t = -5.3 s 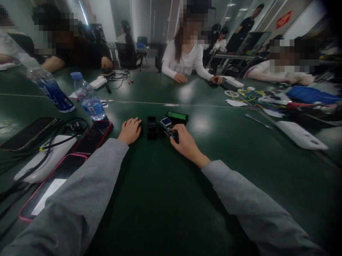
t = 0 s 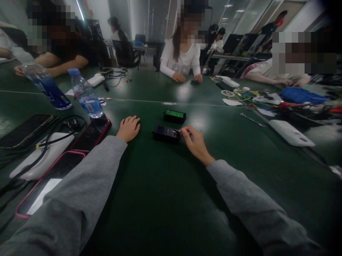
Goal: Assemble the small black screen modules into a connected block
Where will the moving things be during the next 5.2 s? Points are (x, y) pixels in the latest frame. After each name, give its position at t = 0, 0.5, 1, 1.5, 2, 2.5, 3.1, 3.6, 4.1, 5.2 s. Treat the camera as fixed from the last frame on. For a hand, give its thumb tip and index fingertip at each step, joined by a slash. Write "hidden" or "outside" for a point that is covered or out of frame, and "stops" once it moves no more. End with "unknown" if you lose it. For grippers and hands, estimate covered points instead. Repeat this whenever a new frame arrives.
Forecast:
black handheld device with dark screen: (167, 134) (165, 141) (160, 142) (159, 140) (159, 140) (159, 138) (159, 139) (157, 136) (154, 130) (162, 127)
right hand: (183, 130)/(180, 132) (166, 153)/(168, 133) (169, 147)/(161, 138) (163, 148)/(158, 137) (171, 140)/(165, 130) (165, 147)/(164, 131) (164, 147)/(164, 130) (163, 145)/(165, 130) (158, 133)/(158, 125) (165, 131)/(166, 123)

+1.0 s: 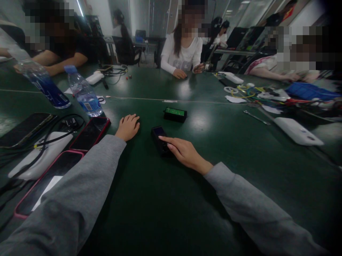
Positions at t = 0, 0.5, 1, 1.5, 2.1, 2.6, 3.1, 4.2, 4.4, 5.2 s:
black handheld device with dark screen: (160, 141) (159, 139) (159, 139) (159, 137) (158, 138) (157, 135) (154, 129) (161, 125) stops
left hand: (139, 123)/(140, 117) (139, 123)/(139, 117) (140, 122)/(140, 116) (157, 127)/(159, 124) (160, 133)/(156, 129) (158, 131)/(157, 120) (156, 126)/(152, 113) (159, 132)/(155, 118) (160, 138)/(156, 120) (159, 141)/(158, 122)
right hand: (169, 146)/(161, 137) (163, 148)/(158, 136) (171, 139)/(165, 129) (165, 146)/(164, 130) (164, 147)/(164, 129) (163, 144)/(166, 129) (157, 132)/(158, 123) (165, 129)/(167, 121) stops

